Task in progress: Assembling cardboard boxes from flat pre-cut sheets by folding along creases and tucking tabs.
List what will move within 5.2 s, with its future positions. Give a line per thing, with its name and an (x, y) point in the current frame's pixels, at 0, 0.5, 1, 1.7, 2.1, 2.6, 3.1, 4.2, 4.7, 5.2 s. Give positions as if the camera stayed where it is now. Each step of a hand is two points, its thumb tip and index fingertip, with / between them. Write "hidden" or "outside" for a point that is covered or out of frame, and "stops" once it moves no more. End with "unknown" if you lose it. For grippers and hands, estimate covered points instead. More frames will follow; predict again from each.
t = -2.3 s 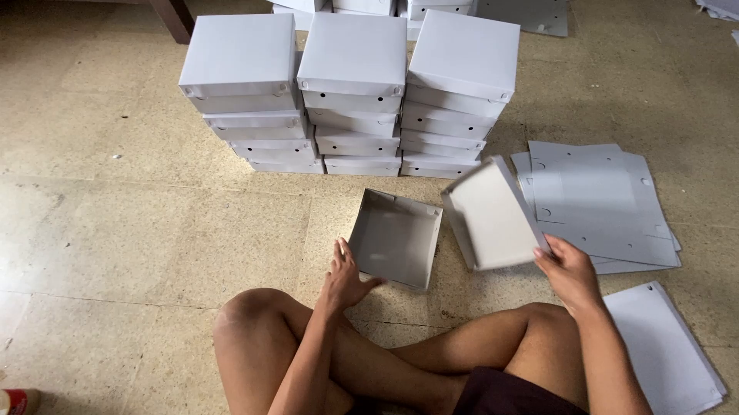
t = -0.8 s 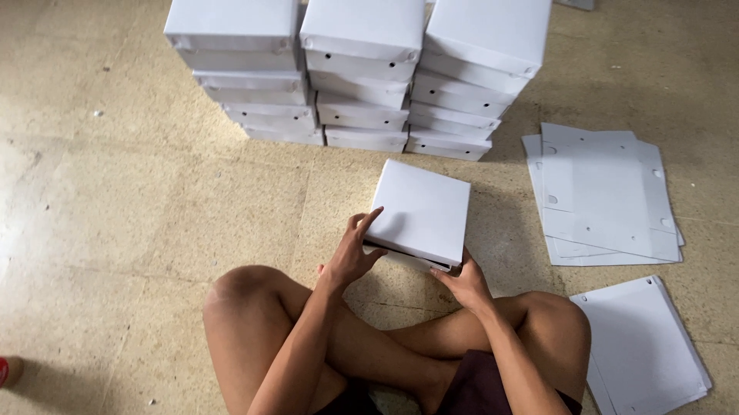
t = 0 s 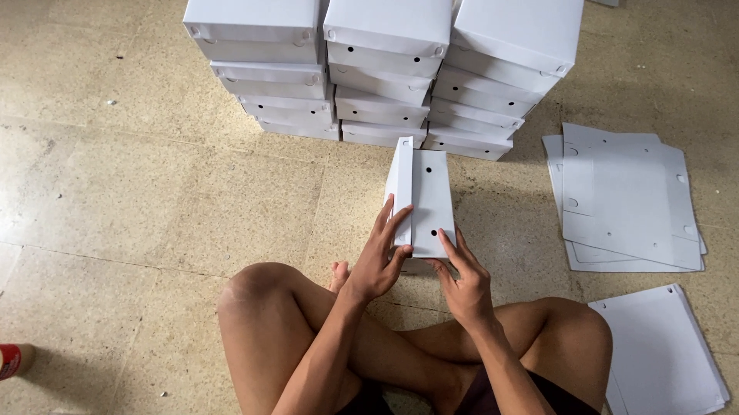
white cardboard box lid: (400, 191) (401, 191) (411, 199) (391, 231) (390, 215) (401, 213) (401, 195) (417, 200) (420, 228) (429, 230)
white cardboard box base with holes: (432, 204) (437, 189) (442, 203) (420, 242) (426, 243) (430, 224) (432, 212) (441, 216) (450, 288) (425, 279)
left hand: (413, 245)/(414, 207) (398, 241)/(404, 205) (414, 249)/(404, 207) (405, 230)/(391, 191) (397, 228)/(383, 191) (405, 248)/(398, 203) (402, 229)/(391, 200) (406, 242)/(401, 209) (450, 292)/(452, 247) (391, 240)/(379, 247)
right hand: (430, 261)/(438, 231) (424, 247)/(436, 221) (422, 260)/(428, 238) (425, 255)/(467, 206) (434, 227)/(447, 206) (422, 238)/(432, 216) (440, 241)/(456, 204) (432, 262)/(449, 230) (471, 272)/(476, 253) (473, 268)/(466, 266)

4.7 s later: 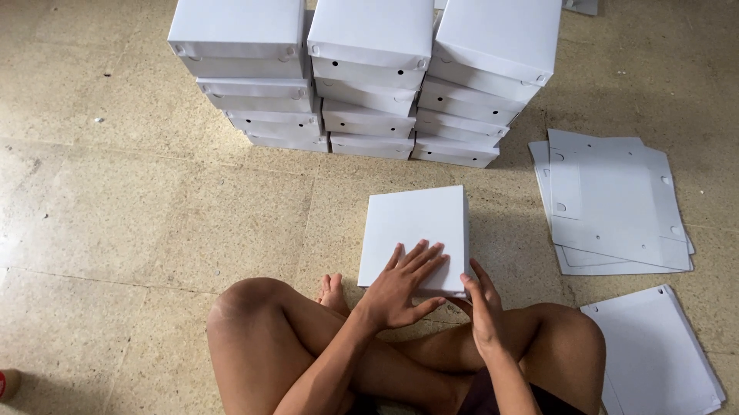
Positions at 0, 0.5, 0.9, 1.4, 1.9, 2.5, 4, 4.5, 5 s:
white cardboard box lid: (413, 236) (424, 237) (415, 177) outside outside stops
white cardboard box base with holes: (445, 295) (421, 286) (367, 194) outside (219, 27) stops
pre-cut cardboard box sheet: (615, 198) (615, 198) (615, 198) (615, 198) (615, 198) (615, 198) hidden (569, 322) (479, 298)
left hand: (443, 300)/(445, 254) (386, 248)/(374, 255) (354, 218)/(328, 188) outside outside (558, 240)/(587, 210) (388, 323)/(383, 274) (439, 373)/(461, 342) (376, 319)/(369, 302)
right hand: (465, 279)/(470, 260) (469, 275)/(462, 272) (465, 258)/(457, 224) outside (417, 33)/outside (581, 232)/(613, 213) unknown

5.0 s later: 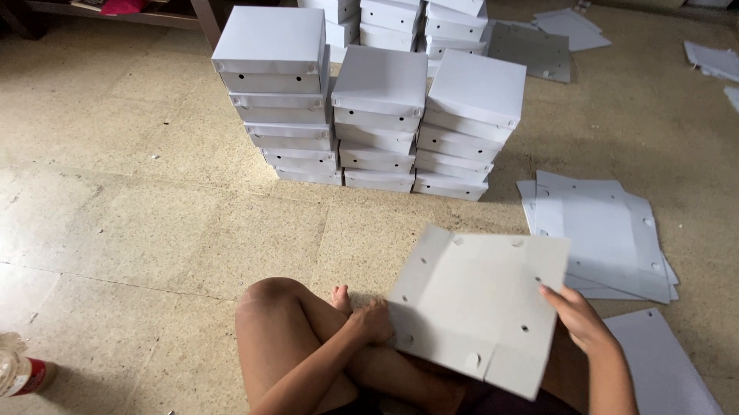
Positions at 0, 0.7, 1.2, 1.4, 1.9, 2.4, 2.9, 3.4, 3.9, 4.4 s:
pre-cut cardboard box sheet: (479, 305) (451, 269) (445, 268) (445, 265) (429, 283) (422, 274) (420, 257) (428, 252) (408, 251) (384, 244)
left hand: (386, 325)/(380, 311) (372, 293)/(385, 275) (369, 275)/(374, 269) (380, 269)/(380, 261) (412, 340)/(413, 296) (398, 347)/(404, 275) (402, 307)/(402, 280) (410, 286)/(390, 261) (414, 304)/(401, 293) (421, 308)/(435, 278)
right hand: (543, 293)/(544, 290) (514, 290)/(513, 283) (516, 288)/(513, 281) (526, 281)/(514, 269) (495, 288)/(486, 294) (469, 326)/(466, 290) (459, 300)/(464, 291) (465, 292)/(474, 274) (469, 265)/(464, 258) (433, 271)/(434, 265)

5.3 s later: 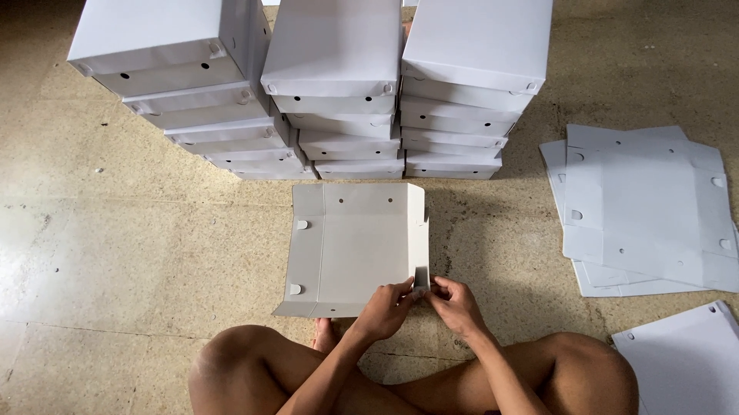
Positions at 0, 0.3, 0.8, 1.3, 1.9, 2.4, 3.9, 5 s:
pre-cut cardboard box sheet: (358, 250) (358, 249) (357, 248) (358, 245) (356, 246) (350, 253) (366, 274) (372, 273)
left hand: (416, 295)/(418, 293) (415, 295)/(415, 304) (413, 294)/(418, 291) (413, 294)/(417, 290) (407, 296)/(410, 288) (406, 298)/(407, 291) (427, 270)/(432, 265) (440, 266)/(435, 243)
right hand: (420, 294)/(419, 289) (417, 295)/(421, 283) (418, 295)/(421, 281) (419, 291)/(422, 284) (416, 293)/(419, 283) (409, 301)/(404, 291) (443, 269)/(440, 270) (445, 267)/(449, 257)

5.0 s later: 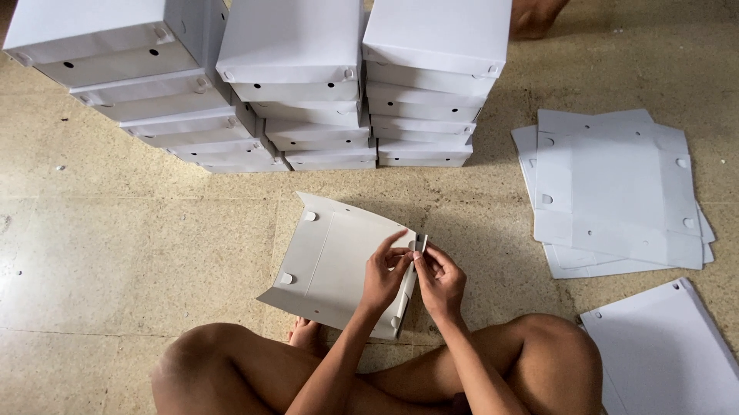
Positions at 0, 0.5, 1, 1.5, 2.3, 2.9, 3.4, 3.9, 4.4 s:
pre-cut cardboard box sheet: (344, 265) (345, 261) (355, 243) (374, 236) (380, 277) (391, 283) (392, 290) (391, 223) (347, 246)
left hand: (411, 255)/(406, 233) (414, 255)/(416, 240) (413, 289)/(427, 279) (340, 294)/(342, 300) (343, 232)/(353, 224) (345, 227)/(334, 215) (342, 218)/(349, 236) (394, 272)/(395, 245) (393, 299)/(391, 270)
right hand: (416, 256)/(421, 247) (419, 259)/(420, 249) (427, 268)/(433, 241) (413, 303)/(422, 296) (420, 253)/(426, 233) (437, 236)/(422, 233) (441, 235)/(433, 221) (451, 240)/(453, 248) (404, 283)/(399, 286)

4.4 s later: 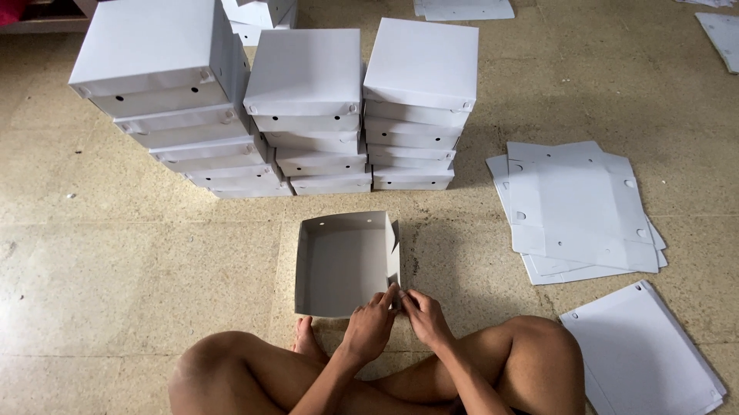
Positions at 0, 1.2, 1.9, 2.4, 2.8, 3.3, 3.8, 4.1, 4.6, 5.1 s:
pre-cut cardboard box sheet: (348, 265) (341, 265) (334, 264) (344, 279) (341, 292) (348, 284) (349, 282) (347, 282) (392, 255) (387, 256)
left hand: (393, 312)/(389, 285) (379, 306)/(386, 296) (378, 301)/(383, 291) (394, 281)/(383, 276) (397, 265)/(397, 256) (398, 263)/(400, 274) (403, 273)/(403, 259) (403, 280)/(408, 270) (356, 304)/(360, 299) (360, 304)/(358, 279)
right hand: (402, 298)/(396, 302) (394, 301)/(392, 302) (392, 317)/(376, 296) (401, 280)/(400, 282) (403, 278)/(402, 270) (408, 273)/(408, 273) (410, 278)/(411, 268) (409, 286)/(412, 263) (430, 300)/(432, 297) (421, 301)/(432, 283)

